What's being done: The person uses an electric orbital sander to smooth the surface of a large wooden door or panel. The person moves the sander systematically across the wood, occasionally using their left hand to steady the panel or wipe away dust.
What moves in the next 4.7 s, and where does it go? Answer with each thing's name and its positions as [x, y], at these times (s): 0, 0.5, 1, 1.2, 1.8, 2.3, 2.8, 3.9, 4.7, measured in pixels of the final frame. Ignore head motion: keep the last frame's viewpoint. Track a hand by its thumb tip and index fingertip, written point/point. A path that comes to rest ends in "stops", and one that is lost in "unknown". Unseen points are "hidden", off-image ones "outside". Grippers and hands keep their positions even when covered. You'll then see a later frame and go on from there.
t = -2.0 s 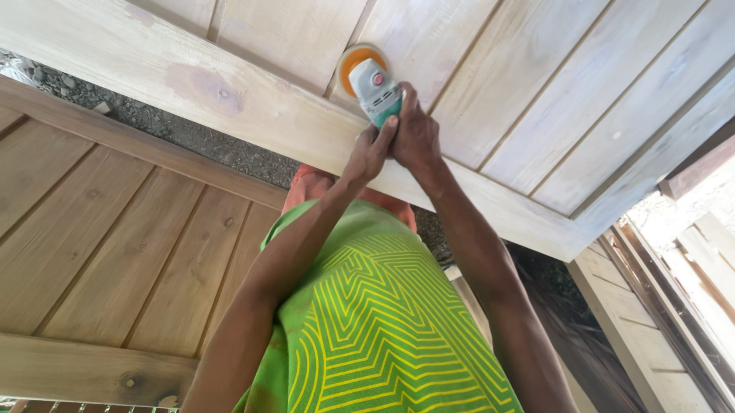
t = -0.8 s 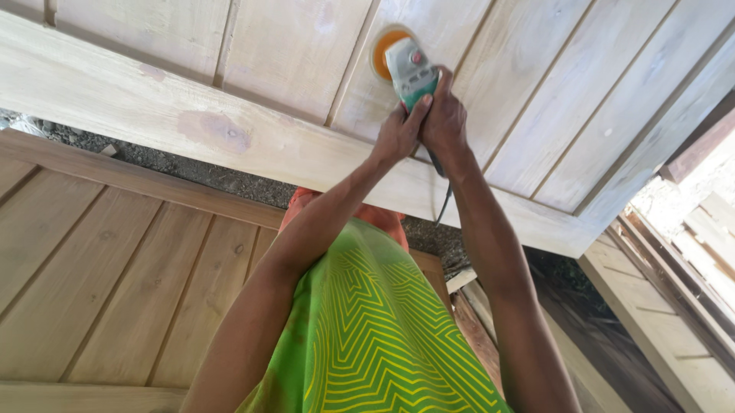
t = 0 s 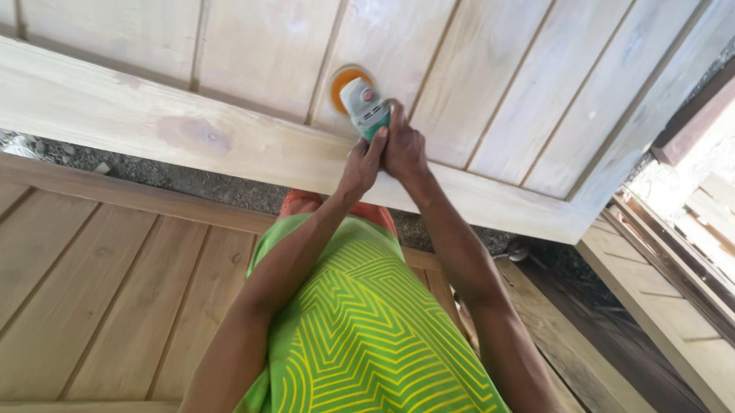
teal and grey electric sander with orange disc: [365, 109] [417, 96] [421, 106] [433, 93] [377, 119] [317, 119] [218, 87] [232, 85] [225, 64]
left hand: [381, 132]/[386, 137] [433, 121]/[427, 131] [434, 130]/[426, 137] [449, 118]/[439, 128] [390, 147]/[393, 149] [331, 143]/[338, 147] [228, 112]/[258, 123] [242, 110]/[267, 116] [238, 92]/[262, 105]
right hand: [376, 134]/[393, 100] [419, 122]/[443, 94] [424, 133]/[445, 103] [437, 117]/[460, 93] [380, 154]/[402, 114] [320, 142]/[340, 106] [232, 115]/[240, 70] [246, 110]/[256, 69] [236, 93]/[244, 51]

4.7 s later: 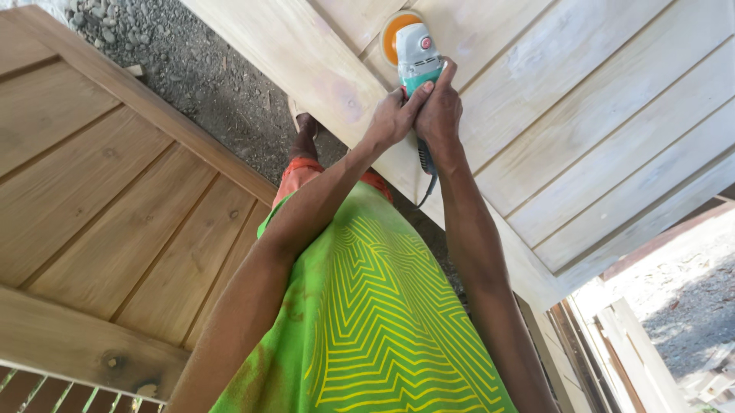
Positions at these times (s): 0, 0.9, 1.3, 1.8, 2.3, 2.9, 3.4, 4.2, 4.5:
teal and grey electric sander with orange disc: [418, 60] [444, 142] [381, 133] [356, 110] [344, 112] [355, 113] [392, 146] [298, 41] [348, 94]
left hand: [425, 87]/[413, 102] [448, 173]/[432, 178] [387, 158]/[386, 164] [366, 135]/[369, 141] [354, 142]/[361, 146] [359, 137]/[360, 144] [388, 170]/[374, 177] [286, 66]/[282, 92] [342, 114]/[318, 130]
right hand: [411, 85]/[440, 58] [425, 165]/[467, 147] [369, 156]/[403, 133] [350, 135]/[382, 108] [341, 144]/[371, 117] [349, 147]/[383, 122] [372, 165]/[411, 159] [267, 66]/[321, 66] [319, 105]/[364, 116]

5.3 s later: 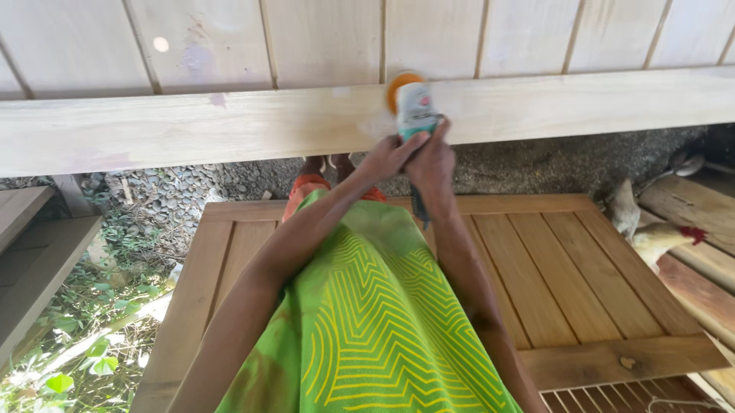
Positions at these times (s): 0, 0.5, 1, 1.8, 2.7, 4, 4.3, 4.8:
teal and grey electric sander with orange disc: [415, 112] [326, 114] [450, 131] [208, 131] [178, 130] [49, 166] [60, 166] [88, 161]
left hand: [420, 136]/[418, 148] [335, 136]/[351, 144] [455, 152]/[444, 157] [215, 159]/[242, 168] [172, 156]/[208, 164] [64, 188]/[115, 187] [73, 191]/[121, 187] [99, 186]/[140, 184]
right hand: [401, 138]/[440, 115] [337, 146]/[355, 110] [433, 148]/[470, 135] [217, 167]/[233, 128] [184, 162]/[205, 129] [72, 194]/[62, 154] [83, 197]/[77, 157] [112, 191]/[107, 151]

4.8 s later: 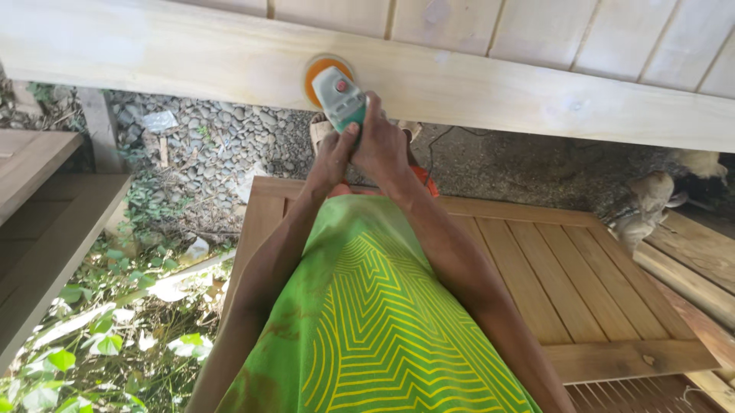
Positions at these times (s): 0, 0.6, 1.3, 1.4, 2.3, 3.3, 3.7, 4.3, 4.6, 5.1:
teal and grey electric sander with orange disc: [339, 99] [472, 87] [399, 73] [425, 68] [620, 46] [533, 32] [578, 45] [577, 41] [513, 27] [475, 6]
left hand: [351, 125]/[363, 133] [477, 112]/[458, 132] [405, 101]/[409, 116] [431, 97]/[428, 115] [642, 65]/[608, 87] [552, 56]/[537, 71] [599, 66]/[575, 85] [602, 61]/[579, 77] [533, 47]/[522, 61] [503, 23]/[499, 36]
right hand: [349, 134]/[370, 90] [453, 113]/[495, 95] [404, 113]/[432, 72] [428, 107]/[459, 67] [602, 75]/[647, 41] [545, 61]/[570, 19] [575, 73]/[609, 35] [575, 67]/[607, 28] [529, 52]/[548, 9] [494, 30]/outside

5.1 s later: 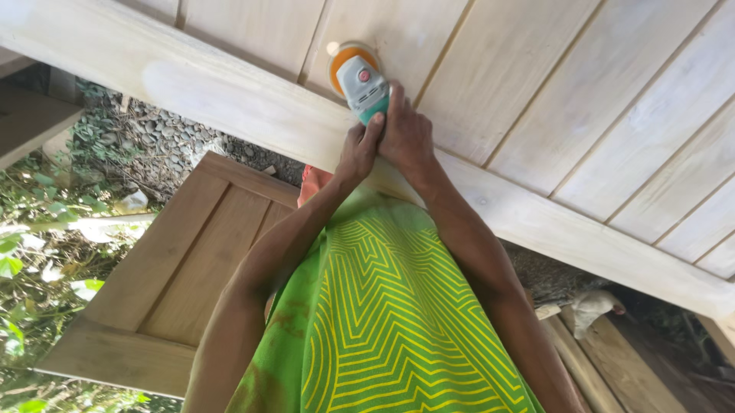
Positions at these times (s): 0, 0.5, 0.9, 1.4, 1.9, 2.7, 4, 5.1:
teal and grey electric sander with orange disc: [364, 89] [363, 81] [357, 85] [352, 76] [324, 79] [408, 120] [353, 67] [396, 118]
left hand: [380, 115]/[390, 123] [379, 103]/[390, 112] [373, 111]/[383, 123] [367, 102]/[373, 113] [335, 108]/[353, 122] [418, 150]/[417, 158] [364, 94]/[374, 107] [405, 146]/[408, 154]
right hand: [378, 117]/[394, 81] [379, 108]/[394, 67] [373, 114]/[386, 78] [365, 104]/[382, 68] [339, 112]/[357, 73] [416, 148]/[437, 119] [366, 99]/[385, 66] [406, 149]/[426, 118]

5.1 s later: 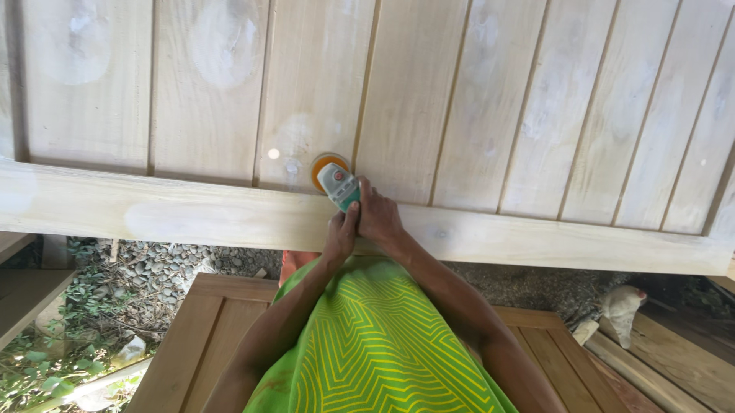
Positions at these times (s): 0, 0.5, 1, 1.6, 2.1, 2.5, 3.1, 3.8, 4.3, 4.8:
teal and grey electric sander with orange disc: [339, 186] [362, 188] [325, 152] [326, 172] [391, 190] [354, 190] [446, 201] [373, 186] [376, 187] [339, 180]
left hand: [353, 205]/[361, 211] [375, 207]/[378, 215] [336, 173]/[348, 183] [339, 191]/[351, 200] [402, 208]/[397, 216] [363, 214]/[366, 227] [454, 224]/[446, 230] [384, 210]/[390, 217] [386, 207]/[393, 216] [349, 199]/[362, 203]
right hand: [355, 206]/[362, 178] [375, 210]/[384, 182] [343, 177]/[350, 148] [344, 197]/[353, 166] [402, 211]/[416, 185] [371, 215]/[382, 190] [440, 225]/[465, 202] [381, 220]/[398, 185] [391, 212]/[403, 182] [358, 207]/[365, 172]

